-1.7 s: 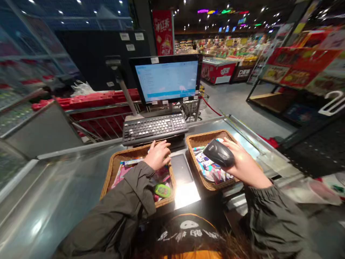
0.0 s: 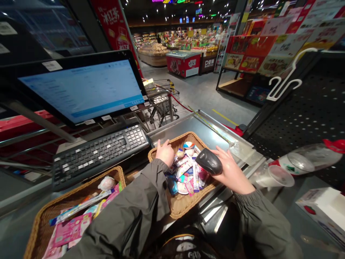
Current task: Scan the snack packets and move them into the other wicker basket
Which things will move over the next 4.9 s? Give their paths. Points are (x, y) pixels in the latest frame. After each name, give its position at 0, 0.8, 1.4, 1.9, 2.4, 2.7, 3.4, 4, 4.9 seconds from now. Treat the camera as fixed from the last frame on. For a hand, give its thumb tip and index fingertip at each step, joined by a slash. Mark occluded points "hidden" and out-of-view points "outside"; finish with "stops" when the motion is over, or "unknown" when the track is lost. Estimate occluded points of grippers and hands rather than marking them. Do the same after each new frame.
black handheld barcode scanner: (209, 162) (159, 181) (105, 230) (94, 236) (93, 241) (98, 239) (97, 241) (97, 237) (192, 177)
yellow candy on a stick: hidden (111, 172) (64, 207) (56, 214) (59, 212) (58, 212) (53, 215) (47, 236) (54, 229)
left hand: (172, 155)/(174, 155) (51, 210)/(67, 208) outside outside outside outside outside/(17, 258) (41, 258)/(50, 254) (153, 192)/(154, 184)
right hand: (210, 171)/(206, 157) (167, 189)/(154, 176) (121, 234)/(93, 223) (110, 244)/(84, 234) (109, 249)/(81, 238) (112, 247)/(88, 238) (109, 251)/(87, 239) (111, 247)/(89, 234) (196, 190)/(189, 168)

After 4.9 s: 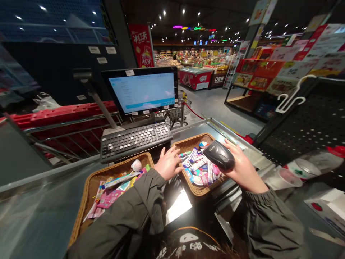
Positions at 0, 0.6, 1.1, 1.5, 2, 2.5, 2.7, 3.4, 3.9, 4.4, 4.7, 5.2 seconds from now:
black handheld barcode scanner: (218, 155) (230, 151) (232, 151) (225, 150) (213, 154) (181, 170) (169, 179) (159, 190) (157, 190) (155, 191) (153, 190) (171, 177)
white and blue stick packet: hidden (195, 150) (195, 150) (189, 148) (176, 143) (133, 163) (123, 172) (114, 179) (110, 184) (108, 203) (113, 209) (113, 209)
left hand: (182, 168)/(182, 164) (203, 166)/(204, 161) (201, 157)/(201, 158) (193, 150)/(193, 150) (166, 153)/(163, 149) (121, 178)/(119, 175) (109, 187)/(109, 185) (98, 196)/(98, 193) (94, 201)/(94, 197) (93, 217)/(96, 212) (98, 225)/(101, 218) (98, 218)/(100, 207)
right hand: (221, 164)/(216, 148) (231, 159)/(228, 144) (233, 159)/(230, 143) (227, 158)/(223, 145) (215, 162)/(210, 147) (187, 176)/(176, 166) (177, 185)/(164, 174) (164, 199)/(153, 187) (163, 198)/(152, 186) (161, 198)/(150, 188) (160, 198)/(148, 187) (178, 185)/(166, 173)

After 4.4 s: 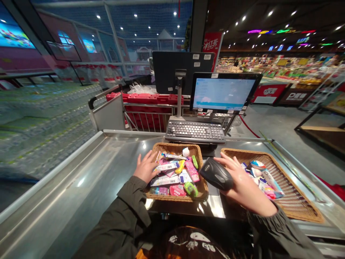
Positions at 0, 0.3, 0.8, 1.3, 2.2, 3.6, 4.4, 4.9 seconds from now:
black handheld barcode scanner: (216, 174) (214, 172) (233, 171) (327, 190) outside (257, 165) (217, 170) (215, 169)
slim bright pink candy packet: hidden hidden hidden hidden (278, 189) (215, 146) (181, 150) (181, 151)
left hand: (159, 169)/(160, 167) (157, 177)/(159, 174) (163, 171)/(164, 165) (220, 175)/(223, 168) (278, 199)/(275, 200) (207, 146)/(207, 146) (173, 150)/(174, 149) (173, 152)/(175, 151)
right hand: (221, 182)/(212, 169) (219, 182)/(210, 168) (238, 181)/(229, 166) (317, 199)/(324, 180) outside (260, 173)/(253, 161) (220, 178)/(213, 164) (219, 178)/(212, 165)

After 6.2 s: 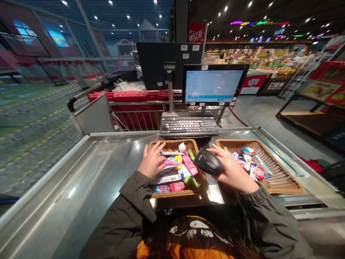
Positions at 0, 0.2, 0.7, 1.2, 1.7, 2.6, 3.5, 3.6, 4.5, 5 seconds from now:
black handheld barcode scanner: (208, 161) (207, 162) (198, 167) (191, 176) (191, 173) (200, 169) (286, 165) (291, 167) (296, 165) (292, 160)
slim bright pink candy packet: (171, 163) (170, 173) (171, 177) (164, 166) (160, 162) (159, 166) stops
wide pink printed snack packet: hidden hidden hidden hidden hidden hidden hidden hidden (246, 177) (244, 142)
left hand: (166, 163)/(167, 161) (164, 173)/(166, 170) (163, 178)/(164, 177) (155, 168)/(158, 166) (152, 165)/(153, 165) (151, 171)/(154, 173) (236, 174)/(238, 173) (246, 174)/(245, 174) (249, 169)/(247, 170) (234, 138)/(231, 142)
right hand: (214, 171)/(205, 158) (211, 172)/(203, 159) (203, 176)/(195, 165) (194, 187)/(187, 171) (196, 182)/(188, 168) (205, 178)/(197, 165) (286, 176)/(284, 161) (290, 176)/(288, 160) (294, 175)/(294, 159) (289, 169)/(291, 152)

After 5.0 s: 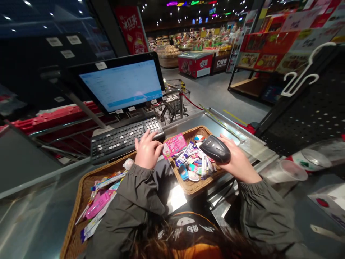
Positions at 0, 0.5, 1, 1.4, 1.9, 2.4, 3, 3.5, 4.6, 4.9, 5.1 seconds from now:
black handheld barcode scanner: (215, 150) (178, 159) (138, 182) (122, 192) (126, 192) (131, 188) (145, 179) (187, 159) (224, 148) stops
wide pink printed snack packet: (175, 145) (141, 159) (106, 181) (93, 191) (92, 190) (98, 187) (123, 179) hidden (127, 178) stops
left hand: (162, 145)/(163, 149) (119, 167)/(124, 169) (73, 198)/(83, 197) (56, 211)/(70, 208) (56, 210)/(69, 207) (66, 203)/(76, 202) (109, 180)/(114, 181) (132, 168)/(133, 162) (190, 150)/(191, 150) (191, 148)/(191, 148) (189, 147)/(191, 147)
right hand: (215, 159)/(213, 142) (182, 168)/(173, 156) (147, 190)/(130, 180) (131, 201)/(116, 189) (132, 203)/(121, 190) (137, 198)/(126, 186) (153, 189)/(142, 177) (189, 169)/(184, 152) (225, 156)/(221, 142) stops

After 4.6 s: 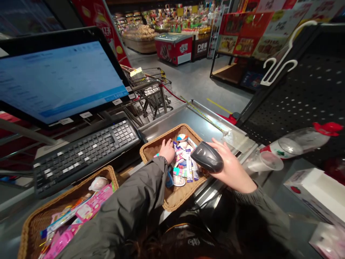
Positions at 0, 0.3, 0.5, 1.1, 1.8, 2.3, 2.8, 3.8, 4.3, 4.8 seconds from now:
black handheld barcode scanner: (207, 157) (207, 156) (205, 157) (180, 175) outside outside outside (83, 249) (72, 255) (113, 216)
white and blue stick packet: (176, 149) (177, 148) (176, 148) (141, 162) outside outside outside (62, 216) (60, 225) (54, 231)
left hand: (173, 154)/(175, 152) (173, 152)/(175, 151) (172, 152)/(173, 151) (111, 178)/(121, 178) outside outside outside (18, 255)/(35, 248) (19, 254)/(36, 243) (34, 255)/(44, 238)
right hand: (208, 166)/(203, 149) (206, 166)/(203, 149) (206, 168)/(201, 151) (182, 185)/(173, 168) outside outside outside (97, 258)/(78, 249) outside/(67, 255) (125, 228)/(105, 214)

